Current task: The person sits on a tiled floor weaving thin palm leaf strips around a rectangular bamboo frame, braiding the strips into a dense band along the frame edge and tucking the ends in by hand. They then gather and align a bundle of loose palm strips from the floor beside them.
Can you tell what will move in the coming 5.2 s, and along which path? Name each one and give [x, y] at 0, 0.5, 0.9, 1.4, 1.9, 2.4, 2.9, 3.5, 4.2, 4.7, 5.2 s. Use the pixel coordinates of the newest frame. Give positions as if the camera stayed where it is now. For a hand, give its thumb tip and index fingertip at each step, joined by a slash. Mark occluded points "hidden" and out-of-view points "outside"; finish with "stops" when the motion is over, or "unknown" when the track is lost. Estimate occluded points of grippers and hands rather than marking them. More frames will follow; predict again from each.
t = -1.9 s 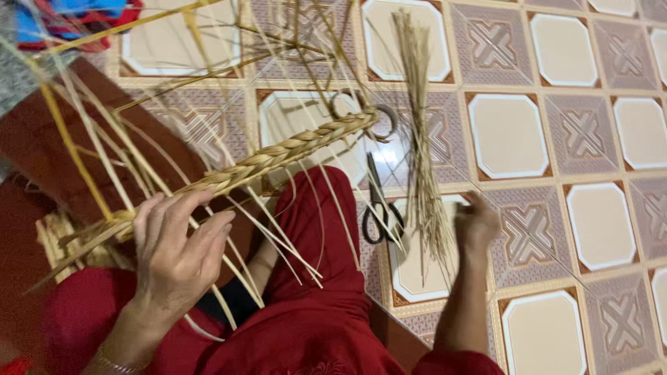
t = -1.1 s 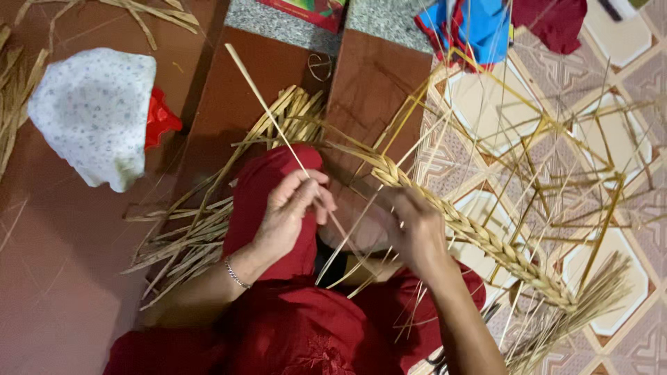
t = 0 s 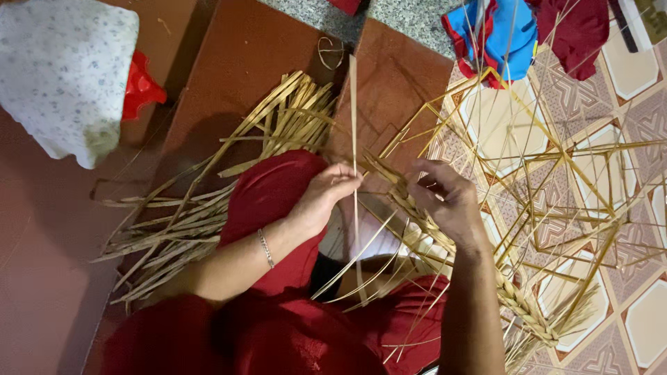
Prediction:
thin pale strip: [355, 177] [355, 161] [376, 188] hidden hidden hidden hidden hidden hidden hidden hidden
left hand: [359, 182]/[358, 182] [362, 176]/[365, 175] [384, 188]/[391, 179] [383, 188]/[392, 181] [393, 188]/[389, 177] [385, 166]/[386, 155] [395, 169]/[397, 167] [401, 172]/[403, 178] [388, 164]/[379, 179] [384, 162]/[381, 171] [394, 173]/[398, 173]
right hand: [410, 187]/[411, 164] [420, 169]/[416, 164] [404, 167]/[405, 136] [388, 157]/[376, 150] [431, 154]/[422, 169] [433, 157]/[423, 165] [432, 172]/[430, 167] [435, 167]/[444, 174] [424, 177]/[425, 182] [432, 178]/[432, 183] [398, 218]/[406, 216]

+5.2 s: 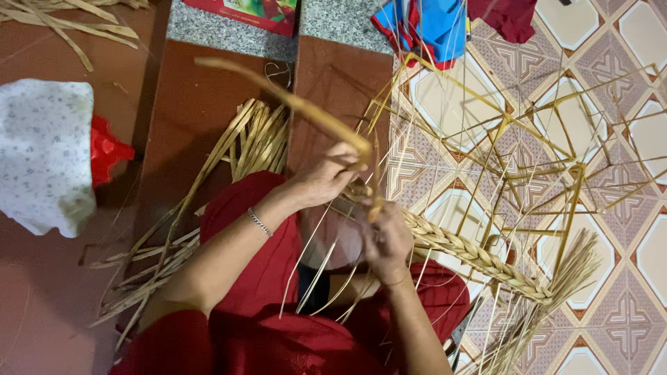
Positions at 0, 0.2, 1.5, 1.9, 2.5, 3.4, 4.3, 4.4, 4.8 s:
left hand: [353, 171]/[359, 170] [359, 167]/[361, 167] [368, 187]/[376, 168] [368, 181]/[362, 178] [361, 176]/[359, 158] [370, 169]/[364, 169] [369, 193]/[364, 189] [368, 190]/[362, 187] [368, 181]/[371, 155]
right hand: [361, 214]/[366, 210] [344, 230]/[356, 212] [378, 190]/[372, 172] [384, 194]/[399, 202] [379, 223]/[394, 211] [390, 181]/[388, 174] [386, 196]/[403, 202] [384, 199]/[399, 205] [382, 218]/[385, 216]

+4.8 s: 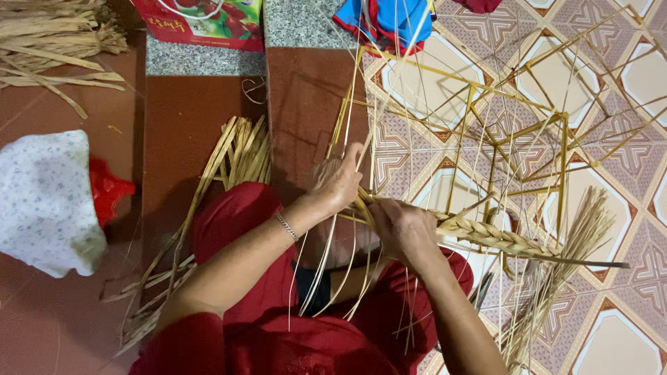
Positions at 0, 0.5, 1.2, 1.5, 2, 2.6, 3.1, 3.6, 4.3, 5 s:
rectangular bamboo frame with braided palm band: [446, 223] [438, 223] [439, 224] [443, 227] [442, 226] [440, 228] [439, 228] [432, 225] [437, 215] [443, 215]
left hand: [359, 175]/[357, 150] [333, 159]/[324, 163] [334, 164]/[326, 168] [351, 188]/[364, 177] [358, 207]/[376, 202] [360, 178]/[358, 169] [371, 196]/[372, 192] [369, 180]/[359, 179] [229, 128]/[230, 128] [253, 185]/[246, 184]
right hand: [372, 208]/[376, 206] [395, 205]/[418, 221] [402, 204]/[422, 220] [394, 220]/[410, 214] [451, 243]/[424, 231] [387, 182]/[386, 168] [395, 186]/[399, 169] [390, 200]/[406, 219] [410, 189]/[421, 203] [416, 190]/[428, 207]

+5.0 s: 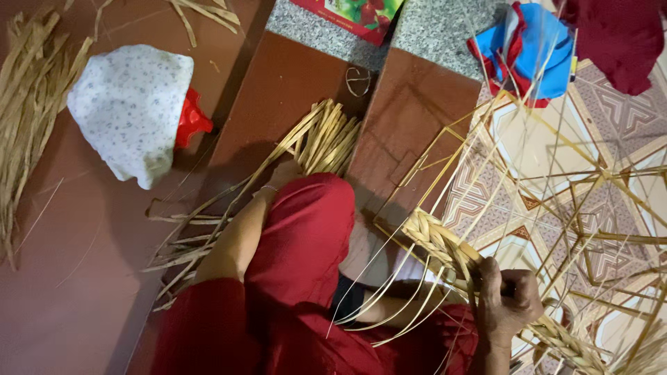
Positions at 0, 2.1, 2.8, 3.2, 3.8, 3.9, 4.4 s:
rectangular bamboo frame with braided palm band: [511, 302] [513, 309] [522, 314] [523, 315] [518, 307] stops
long flat palm leaf strip: hidden [574, 332] [571, 346] [574, 348] [568, 345] stops
left hand: [316, 176]/[309, 171] [433, 214]/[435, 207] [451, 249]/[451, 241] [454, 253]/[449, 244] [452, 231]/[462, 213] [454, 232]/[471, 230] [446, 239]/[457, 234]
right hand: [491, 261]/[496, 284] outside [477, 256]/[478, 262] [461, 249]/[482, 266] [466, 294]/[492, 285] [470, 300]/[491, 293] [508, 256]/[516, 257]

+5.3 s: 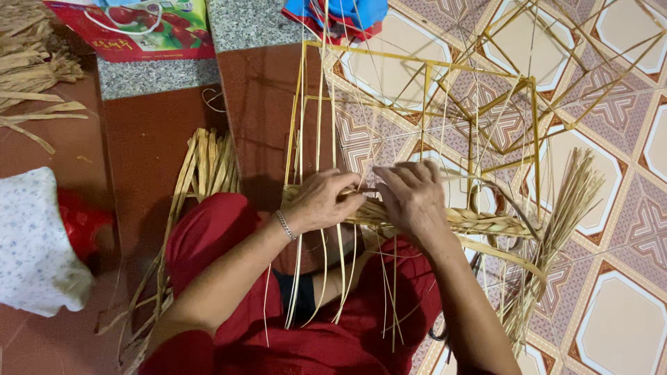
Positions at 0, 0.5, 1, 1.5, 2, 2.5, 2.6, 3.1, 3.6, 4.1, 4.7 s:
long flat palm leaf strip: [467, 244] [465, 249] [468, 256] [482, 230] [462, 149] [466, 163] [467, 165] [477, 198] [489, 204] [483, 207] [480, 214]
left hand: [358, 197]/[350, 194] [360, 186]/[352, 188] [356, 182]/[362, 180] [362, 209]/[379, 197] [365, 187]/[362, 181] [369, 187]/[380, 180] [371, 196]/[383, 190] [385, 188]/[397, 177] [377, 155]/[373, 178] [369, 156]/[372, 155] [383, 187]/[375, 189]
right hand: [379, 184]/[375, 171] [377, 199]/[397, 218] [396, 210]/[410, 212] [420, 206]/[427, 213] [380, 175]/[384, 157] [402, 190]/[397, 174] [409, 189]/[407, 161] [431, 199]/[439, 174] [446, 203]/[459, 184] [466, 211]/[480, 198] [402, 202]/[424, 208]

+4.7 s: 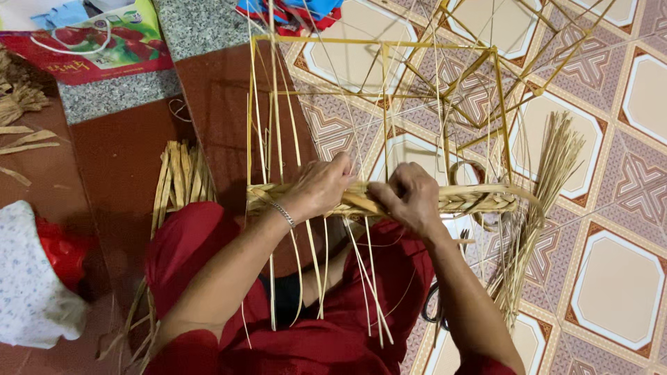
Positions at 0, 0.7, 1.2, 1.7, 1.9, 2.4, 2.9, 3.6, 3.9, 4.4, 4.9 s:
rectangular bamboo frame with braided palm band: [380, 199] [382, 201] [379, 203] [381, 200] [381, 201] [382, 203] [381, 202] [381, 201] [384, 199] [345, 199] [347, 203]
long flat palm leaf strip: [448, 192] [444, 193] [447, 200] [460, 202] [455, 208] [452, 216] [457, 220] hidden hidden hidden hidden
left hand: [352, 177]/[344, 180] [338, 147]/[344, 123] [350, 176]/[353, 182] [356, 198]/[360, 196] [364, 185]/[365, 186] [358, 177]/[356, 166] [375, 193]/[372, 186] [353, 167]/[346, 135] [255, 168]/[243, 150] [225, 165]/[211, 142] [352, 216]/[355, 192]
right hand: [371, 189]/[394, 193] [382, 209]/[399, 196] [392, 212]/[393, 199] [395, 171]/[387, 170] [382, 165]/[384, 165] [383, 184]/[379, 180] [384, 190]/[398, 182] [396, 192]/[415, 193] [400, 194]/[403, 191] [363, 213]/[366, 197] [370, 216]/[378, 206]

